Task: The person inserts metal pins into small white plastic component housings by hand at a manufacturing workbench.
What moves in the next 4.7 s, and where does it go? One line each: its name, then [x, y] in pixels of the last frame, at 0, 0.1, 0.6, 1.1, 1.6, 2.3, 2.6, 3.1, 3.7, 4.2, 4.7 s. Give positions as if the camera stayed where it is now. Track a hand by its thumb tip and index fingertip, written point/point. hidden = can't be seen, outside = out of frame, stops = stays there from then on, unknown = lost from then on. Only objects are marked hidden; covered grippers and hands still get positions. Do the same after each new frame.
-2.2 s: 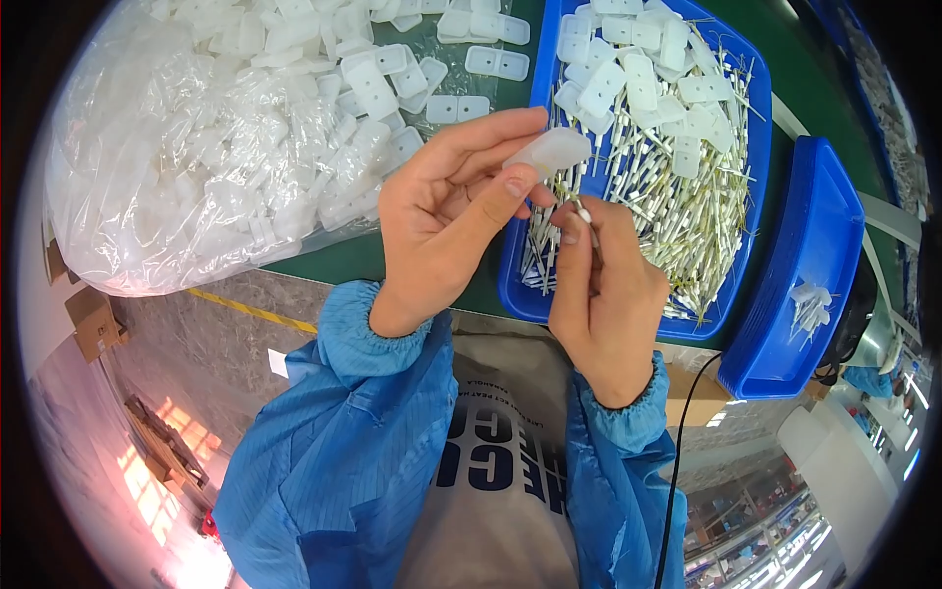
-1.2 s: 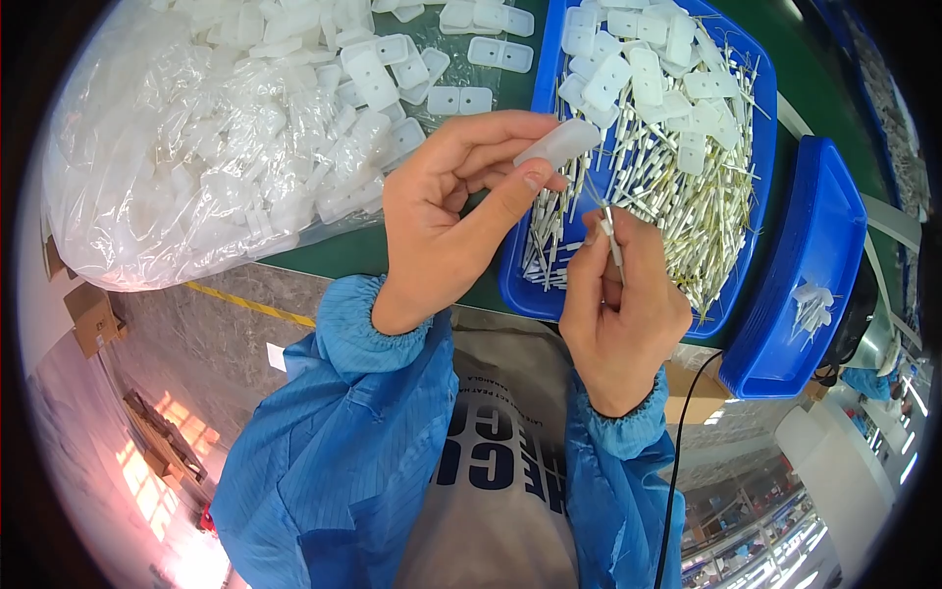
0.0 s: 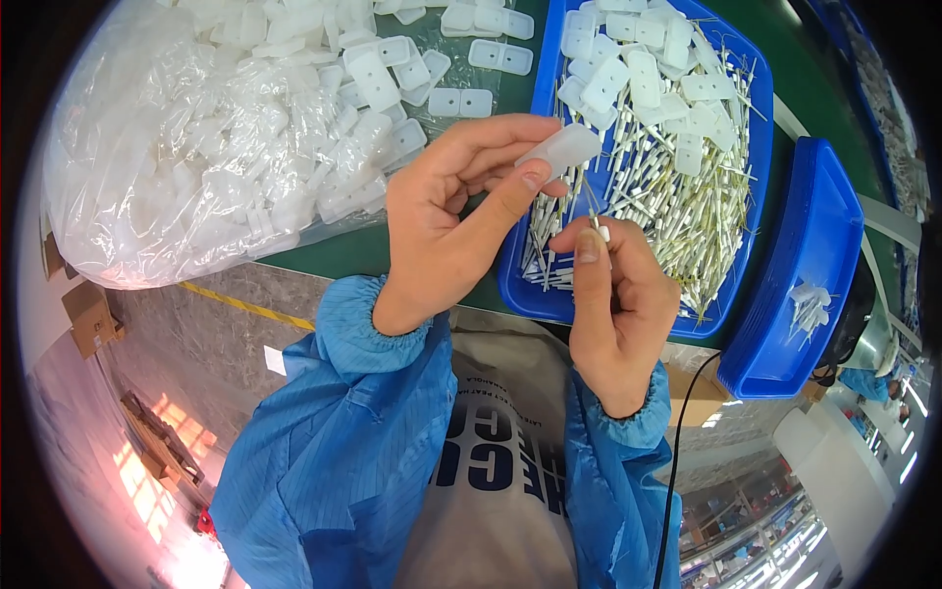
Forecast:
white plastic housing: [561, 152] [561, 152] [562, 154] [566, 156] [567, 160] [569, 164] [574, 170] [567, 172] [550, 150] [571, 167] [573, 215]
white-sleeved metal pin: [601, 231] [595, 230] [594, 229] [607, 226] [584, 242] [596, 250] [613, 251] hidden hidden hidden hidden
left hand: [535, 174]/[540, 128] [537, 176]/[542, 130] [536, 174]/[541, 125] [538, 179]/[544, 130] [548, 183]/[552, 138] [545, 186]/[556, 142] [542, 191]/[554, 148] [546, 192]/[552, 150] [532, 177]/[522, 111] [543, 191]/[551, 142] [549, 228]/[554, 192]
right hand: [572, 244]/[564, 241] [571, 242]/[563, 243] [577, 239]/[555, 260] [586, 232]/[561, 253] [560, 236]/[566, 237] [571, 246]/[580, 250] [589, 253]/[597, 250] [647, 214]/[658, 194] [575, 244]/[588, 219] [571, 239]/[588, 232] [569, 252]/[560, 247]

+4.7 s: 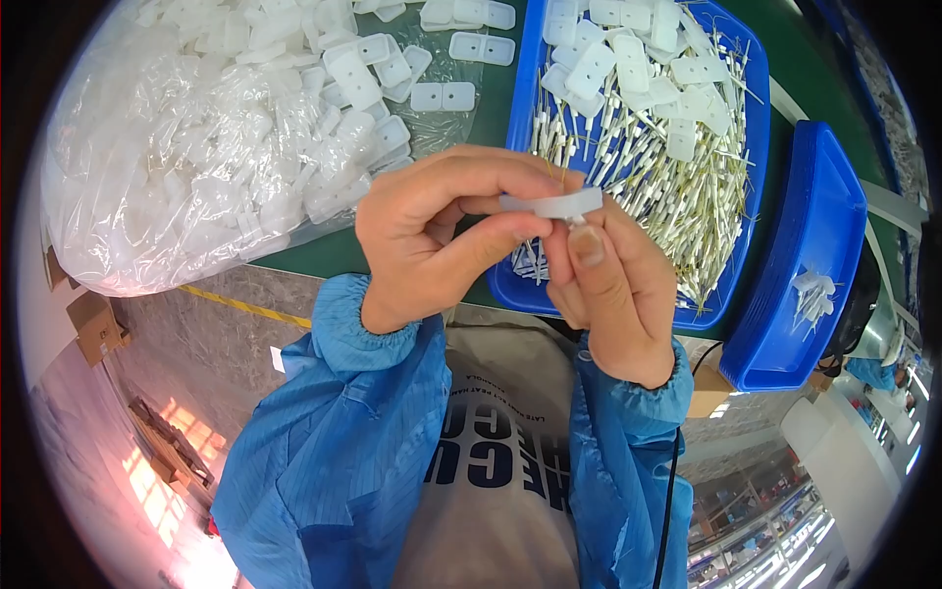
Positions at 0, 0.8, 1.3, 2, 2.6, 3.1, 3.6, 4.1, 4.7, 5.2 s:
white plastic housing: [555, 205] [570, 188] [567, 166] [574, 159] [594, 194] [596, 245] [640, 324] hidden hidden hidden
white-sleeved metal pin: [575, 222] [572, 233] [526, 220] [551, 214] [579, 242] [573, 296] [605, 354] hidden hidden hidden
white-sleeved metal pin: hidden hidden [651, 253] [620, 240] [614, 215] [601, 259] hidden hidden hidden hidden
white-sleeved metal pin: hidden hidden hidden hidden hidden hidden hidden hidden [754, 232] [637, 227]
left hand: [531, 219]/[534, 182] [548, 211]/[556, 170] [545, 188]/[551, 123] [525, 182]/[558, 131] [565, 216]/[593, 171] [581, 289]/[580, 224] [615, 375]/[657, 321] [666, 140]/[712, 128] [586, 195]/[622, 154] [584, 194]/[599, 144]
right hand: [554, 243]/[545, 238] [650, 250]/[669, 236] [636, 259]/[651, 229] [595, 247]/[602, 243] [594, 227]/[602, 223] [589, 264]/[581, 249] [604, 333]/[631, 314] [845, 343]/[848, 329] [719, 245]/[729, 216] [619, 242]/[625, 214]

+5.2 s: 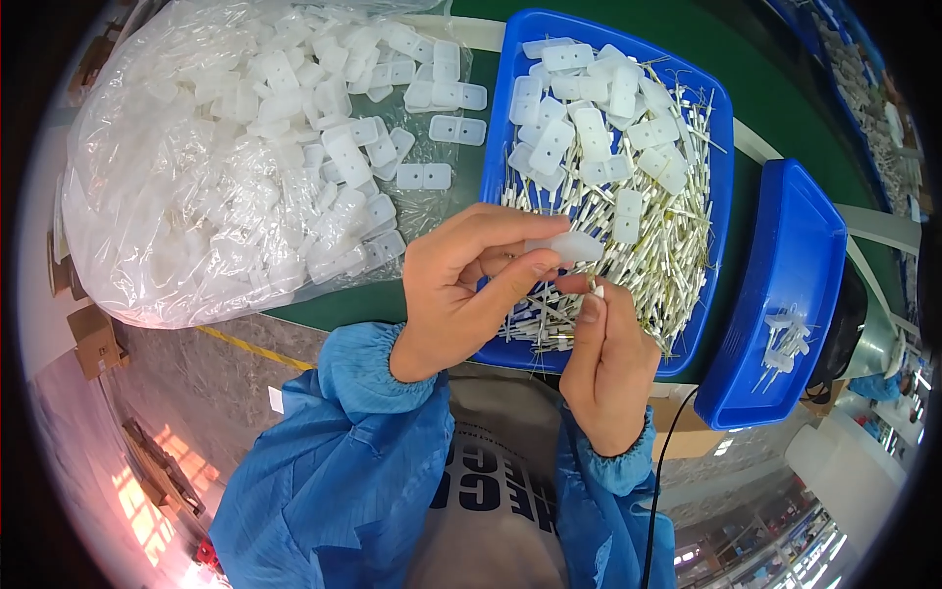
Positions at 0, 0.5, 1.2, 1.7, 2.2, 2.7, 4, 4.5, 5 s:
white plastic housing: [564, 247] [539, 242] [546, 215] [554, 224] [556, 232] [567, 271] [545, 256] [551, 232] [553, 232]
white plastic housing: [627, 216] [627, 216] [627, 216] [627, 216] [627, 216] [627, 216] [621, 232] [596, 215] [596, 215]
white-sleeved metal pin: hidden hidden [583, 289] [589, 293] [604, 300] [581, 289] [526, 290] [529, 274] [541, 279]
left hand: [542, 265]/[554, 220] [532, 255]/[534, 212] [528, 240]/[531, 190] [530, 242]/[530, 200] [536, 251]/[539, 212] [550, 292]/[560, 258] [524, 269]/[547, 231] [516, 259]/[533, 209] [526, 260]/[534, 214]
right hand: [579, 304]/[585, 278] [681, 267]/[685, 243] [570, 305]/[582, 283] [568, 307]/[582, 293] [578, 308]/[586, 303] [564, 299]/[575, 281] [626, 237]/[630, 224] [579, 309]/[610, 292] [562, 309]/[573, 295]

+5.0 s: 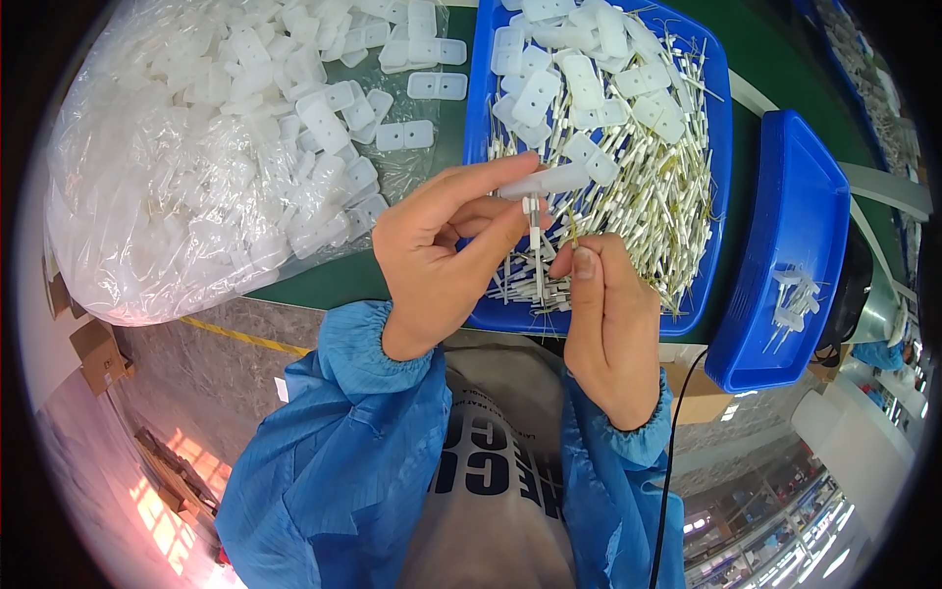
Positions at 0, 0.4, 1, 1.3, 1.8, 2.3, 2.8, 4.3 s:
white plastic housing: [545, 181] [549, 184] [560, 192] [568, 212] [555, 209] [526, 187] [528, 194] [522, 184]
white-sleeved metal pin: [534, 233] [540, 237] [551, 234] [545, 257] [533, 259] [509, 240] [510, 245] [512, 232]
left hand: [517, 213]/[522, 163] [520, 216]/[525, 166] [525, 211]/[539, 175] [525, 227]/[548, 188] [519, 231]/[534, 182] [493, 214]/[499, 165] [497, 215]/[504, 172] [491, 206]/[501, 166]
right hand: [560, 264]/[571, 249] [558, 256]/[569, 255] [574, 265]/[575, 250] [576, 262]/[570, 252] [568, 268]/[554, 254] [673, 198]/[665, 180] [609, 142]/[634, 156] [557, 260]/[560, 229]

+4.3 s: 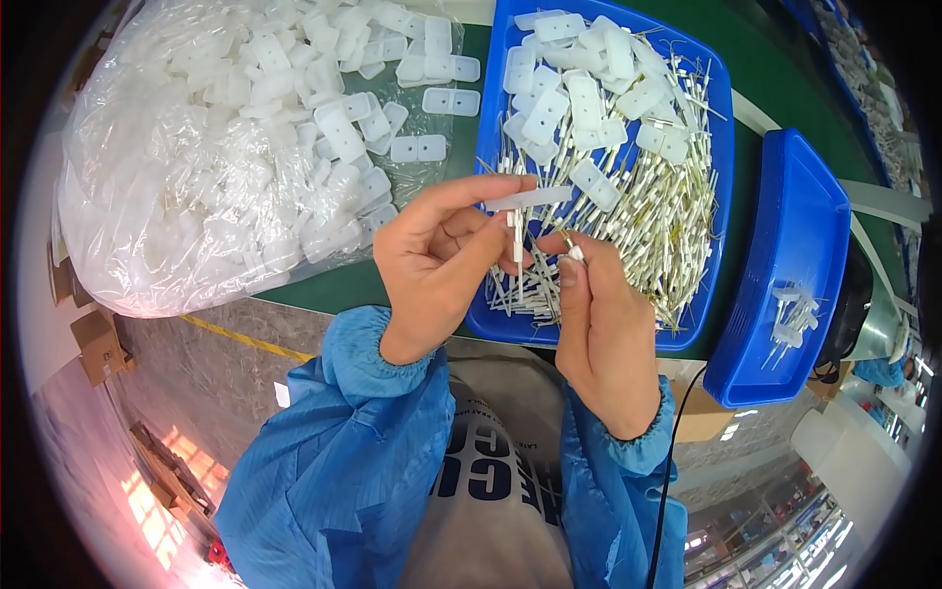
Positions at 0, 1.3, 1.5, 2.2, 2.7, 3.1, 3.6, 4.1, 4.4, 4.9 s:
white plastic housing: [528, 199] [538, 204] [539, 202] [554, 239] [550, 251] [554, 275] [610, 308] hidden hidden hidden
white plastic housing: [595, 184] [595, 184] [595, 184] [595, 184] [595, 184] [595, 184] [595, 184] [600, 200] [558, 210] [560, 209]
white-sleeved metal pin: [518, 244] [534, 246] [534, 245] [541, 284] [546, 299] [538, 321] [571, 346] hidden hidden hidden
white-sleeved metal pin: [574, 252] [586, 274] [603, 283] [577, 254] [574, 264] [563, 286] hidden hidden hidden hidden
left hand: [499, 220]/[509, 181] [509, 227]/[519, 190] [510, 227]/[519, 189] [533, 266]/[542, 224] [541, 269]/[544, 234] [543, 291]/[545, 258] [550, 374]/[583, 315] [573, 212]/[616, 182] [559, 225]/[573, 196] [541, 230]/[539, 183]
right hand: [560, 272]/[564, 243] [567, 284]/[567, 282] [578, 286]/[576, 283] [563, 268]/[568, 259] [563, 280]/[558, 275] [560, 300]/[548, 291] [578, 327]/[590, 312] [838, 329]/[839, 325] [669, 194]/[681, 200] [621, 250]/[651, 228]

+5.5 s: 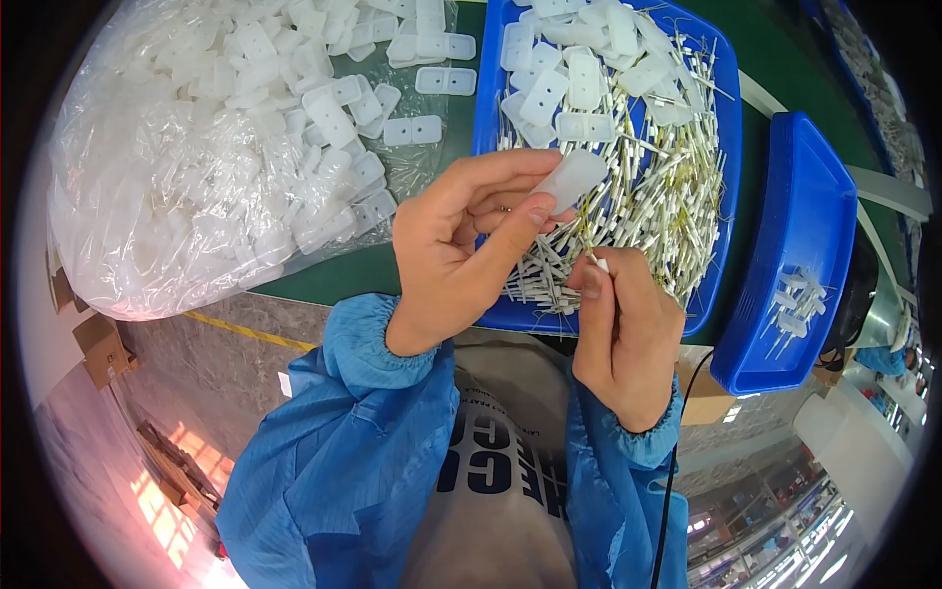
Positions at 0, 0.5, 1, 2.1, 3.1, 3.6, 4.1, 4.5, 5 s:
white plastic housing: [570, 181] [570, 183] [580, 194] [575, 220] [598, 260] [561, 198] [561, 194] [567, 194] [577, 200]
white-sleeved metal pin: [601, 264] [603, 264] [622, 264] [595, 237] [589, 296] [535, 239] [545, 245] [564, 243] [570, 243]
white-sleeved metal pin: hidden hidden hidden hidden hidden [714, 229] [604, 248] [589, 253] [593, 226]
left hand: [542, 209]/[546, 161] [542, 209]/[545, 161] [549, 217]/[556, 167] [554, 248]/[559, 203] [564, 258]/[576, 229] [549, 215]/[560, 171] [532, 215]/[548, 161] [534, 216]/[554, 181] [546, 236]/[570, 182]
right hand: [579, 281]/[580, 262] [582, 280]/[584, 265] [600, 274]/[598, 272] [581, 256]/[577, 235] [601, 275]/[602, 257] [675, 216]/[706, 203] [594, 261]/[598, 234] [581, 269]/[583, 248] [579, 245]/[578, 233]

